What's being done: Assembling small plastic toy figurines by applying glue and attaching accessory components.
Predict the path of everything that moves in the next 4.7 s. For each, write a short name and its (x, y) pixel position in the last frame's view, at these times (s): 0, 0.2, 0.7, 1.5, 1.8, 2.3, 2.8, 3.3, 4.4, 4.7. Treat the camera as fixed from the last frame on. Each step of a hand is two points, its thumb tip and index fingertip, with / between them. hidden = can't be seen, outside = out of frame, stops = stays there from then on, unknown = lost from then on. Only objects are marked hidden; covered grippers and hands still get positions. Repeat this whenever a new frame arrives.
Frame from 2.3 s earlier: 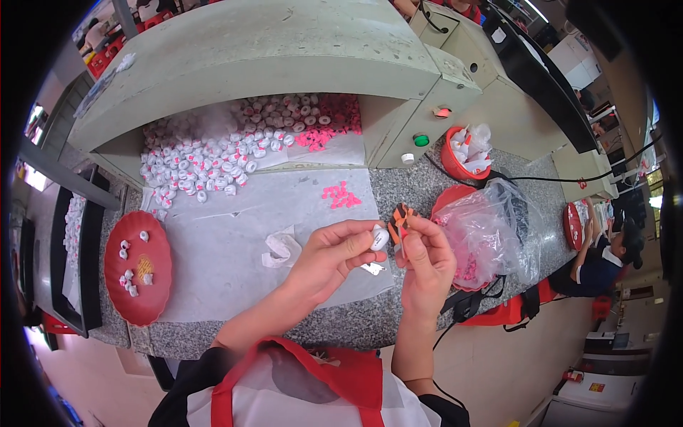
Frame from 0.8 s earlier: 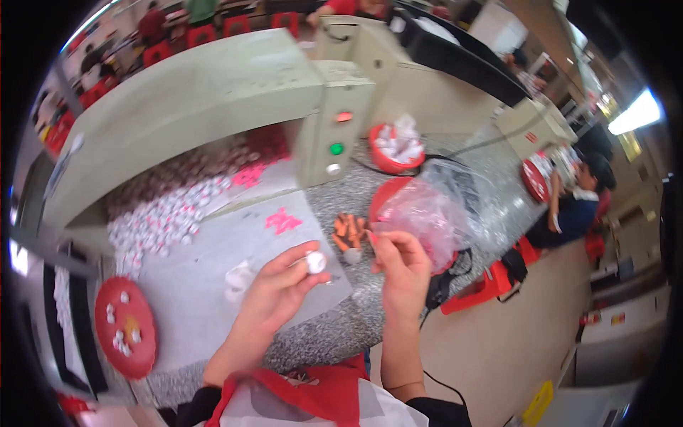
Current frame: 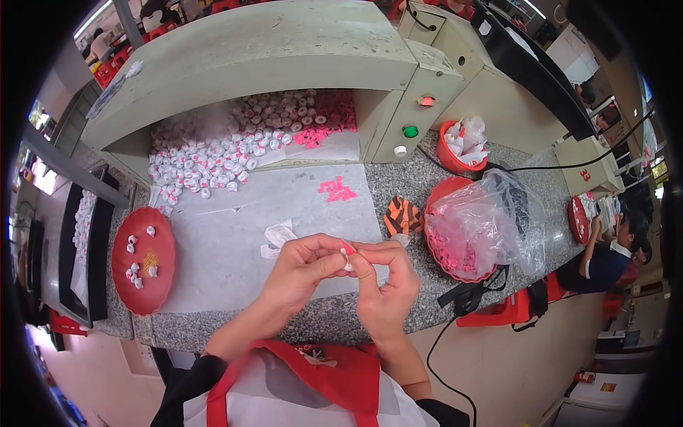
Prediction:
translucent glue bottle: (400, 240) (400, 240) (400, 240) (363, 252) (355, 255) (351, 270) (320, 301) (318, 304) (320, 305) (324, 307)
thin red-handled pick: (348, 247) (382, 215) (427, 171) (404, 158) stops
white figurine head: (347, 259) (334, 257) (150, 254) hidden hidden hidden hidden hidden hidden hidden
white figurine head: hidden hidden hidden (245, 174) (305, 255) (298, 238) (291, 242) stops
left hand: (339, 250)/(351, 242) (323, 259)/(334, 254) (156, 258)/(153, 245) (246, 183)/(241, 173) (303, 255)/(298, 243) (295, 249)/(294, 224) (293, 256)/(284, 230) stops
right hand: (356, 258)/(365, 258) (340, 264)/(347, 264) (438, 179)/(440, 169) (362, 254)/(366, 245) (352, 256)/(355, 247) (358, 273)/(368, 244) (328, 295)/(339, 274) stops

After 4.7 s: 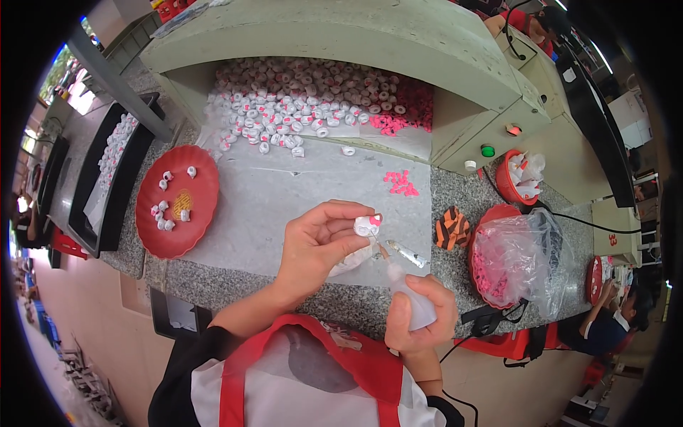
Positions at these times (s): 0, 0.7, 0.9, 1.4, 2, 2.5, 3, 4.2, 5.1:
translucent glue bottle: (413, 302) (417, 306) (418, 304) (437, 224) (425, 205) (424, 215) (408, 248) (398, 240) (382, 238)
white figurine head: (367, 225) (368, 228) (368, 229) (365, 231) (365, 230) (368, 238) (369, 225) (364, 221) (347, 228)
left hand: (362, 240)/(363, 212) (362, 244)/(363, 212) (361, 246)/(364, 213) (358, 245)/(360, 219) (358, 244)/(362, 220) (362, 249)/(365, 228) (366, 239)/(369, 217) (356, 222)/(362, 211) (343, 239)/(342, 223)
right hand: (396, 291)/(415, 276) (400, 300)/(413, 282) (401, 297)/(415, 281) (427, 217)/(430, 212) (420, 206)/(426, 203) (416, 219)/(425, 214) (376, 243)/(384, 234) (371, 232)/(375, 219) (353, 231)/(358, 230)

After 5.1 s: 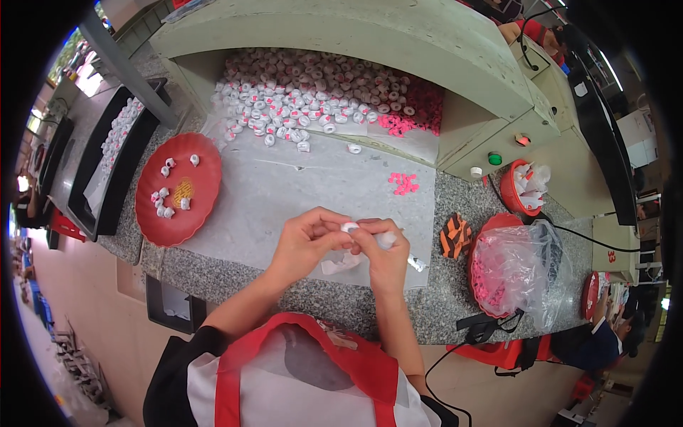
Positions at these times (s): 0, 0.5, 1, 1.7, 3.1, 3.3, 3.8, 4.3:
translucent glue bottle: (384, 240) (368, 245) (357, 252) (377, 297) (391, 263) (412, 248) (415, 296) (410, 300)
crumpled white tissue: (341, 263) (341, 263) (341, 263) (381, 274) (366, 258) stops
white figurine head: (350, 227) (344, 233) (249, 205) (168, 180) stops
white figurine head: (354, 148) (354, 148) (354, 148) (354, 148) hidden (358, 161) (368, 221) (366, 227)
left hand: (345, 238)/(345, 222) (347, 243)/(341, 219) (214, 197)/(211, 181) (382, 256)/(387, 256) (351, 150)/(353, 142) (358, 166)/(361, 147) (363, 238)/(366, 199) (362, 241)/(365, 208)
right hand: (355, 231)/(361, 230) (358, 231)/(354, 225) (342, 252)/(348, 238) (368, 297)/(386, 267) (383, 267)/(396, 246) (400, 254)/(413, 236) (403, 294)/(417, 274) (396, 288)/(414, 274)

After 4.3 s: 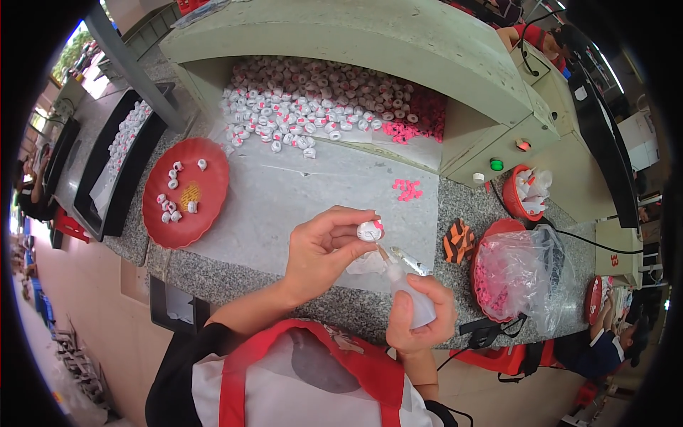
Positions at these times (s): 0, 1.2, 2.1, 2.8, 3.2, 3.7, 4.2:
translucent glue bottle: (413, 301) (421, 303) (425, 226) (421, 249) (413, 257) (414, 254) (407, 261)
left hand: (367, 244)/(369, 212) (368, 249)/(371, 217) (362, 246)/(367, 219) (370, 240)/(376, 215) (371, 242)/(381, 222) (371, 242)/(381, 222) (366, 245)/(372, 223)
right hand: (399, 290)/(417, 276) (407, 291)/(424, 278) (415, 221)/(420, 213) (388, 237)/(392, 234) (382, 244)/(389, 230) (382, 246)/(389, 230) (380, 247)/(388, 244)

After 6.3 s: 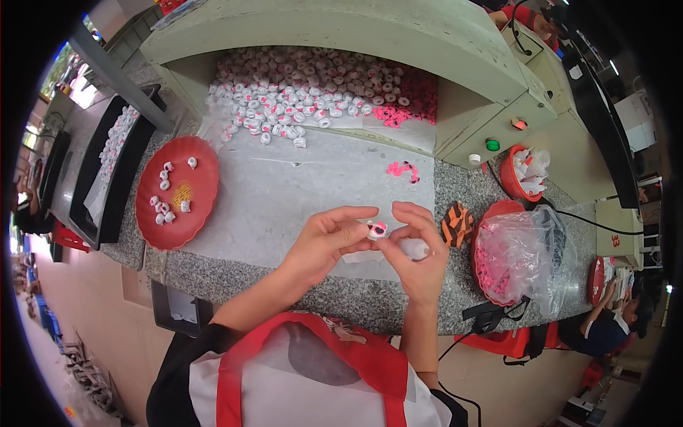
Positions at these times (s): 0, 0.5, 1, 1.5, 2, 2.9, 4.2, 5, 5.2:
translucent glue bottle: (413, 249) (415, 250) (400, 243) (358, 212) (346, 220) (442, 260) (419, 279) (426, 281) (429, 279)
white figurine head: (377, 231) (380, 241) (362, 233) (319, 206) (210, 172) (173, 162) stops
left hand: (364, 229)/(375, 212) (372, 251)/(374, 233) (358, 241)/(362, 224) (318, 211)/(319, 201) (214, 181)/(204, 169) (362, 207)/(371, 181) (368, 223)/(370, 198) (367, 225)/(370, 196) (365, 224)/(368, 192)
right hand: (381, 242)/(391, 222) (383, 247)/(391, 238) (370, 236)/(374, 227) (328, 206)/(330, 203) (319, 217)/(325, 209) (437, 252)/(453, 233) (402, 265)/(419, 253) (411, 267)/(424, 255) (414, 268)/(427, 255)

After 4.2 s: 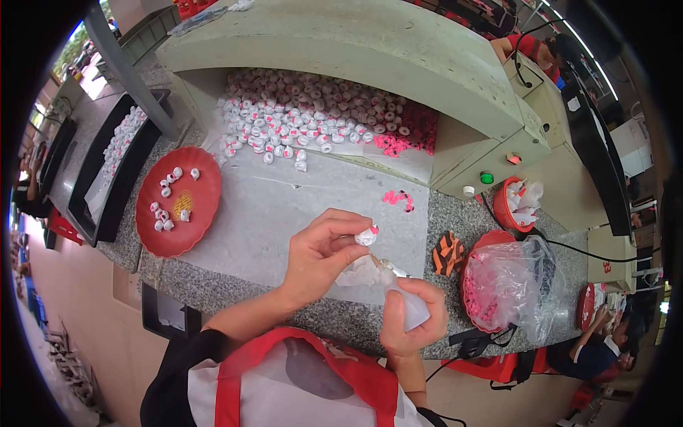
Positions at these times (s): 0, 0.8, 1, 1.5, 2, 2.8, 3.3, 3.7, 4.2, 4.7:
translucent glue bottle: (407, 304) (414, 307) (416, 305) (423, 279) (400, 199) (420, 235) (421, 263) (403, 263) (400, 268) (389, 266)
white figurine head: (366, 235) (369, 238) (367, 237) (356, 230) (342, 230) (354, 234) (353, 235) (359, 244) stops
small pink accessory: hidden hidden hidden hidden hidden (401, 233) (389, 250) (360, 253) (368, 253) (362, 246)
left hand: (361, 250)/(364, 226) (360, 251)/(364, 224) (359, 250)/(363, 220) (348, 243)/(352, 214) (335, 242)/(339, 217) (349, 244)/(353, 219) (349, 249)/(352, 224) (350, 258)/(355, 234) (357, 257)/(366, 239) (348, 241)/(355, 229)
right hand: (392, 291)/(408, 281) (399, 293)/(412, 282) (403, 294)/(416, 283) (417, 274)/(418, 266) (393, 200)/(404, 196) (403, 235)/(404, 232) (386, 255)/(387, 242) (367, 257)/(378, 248) (368, 261)/(375, 245) (358, 259)/(370, 240)

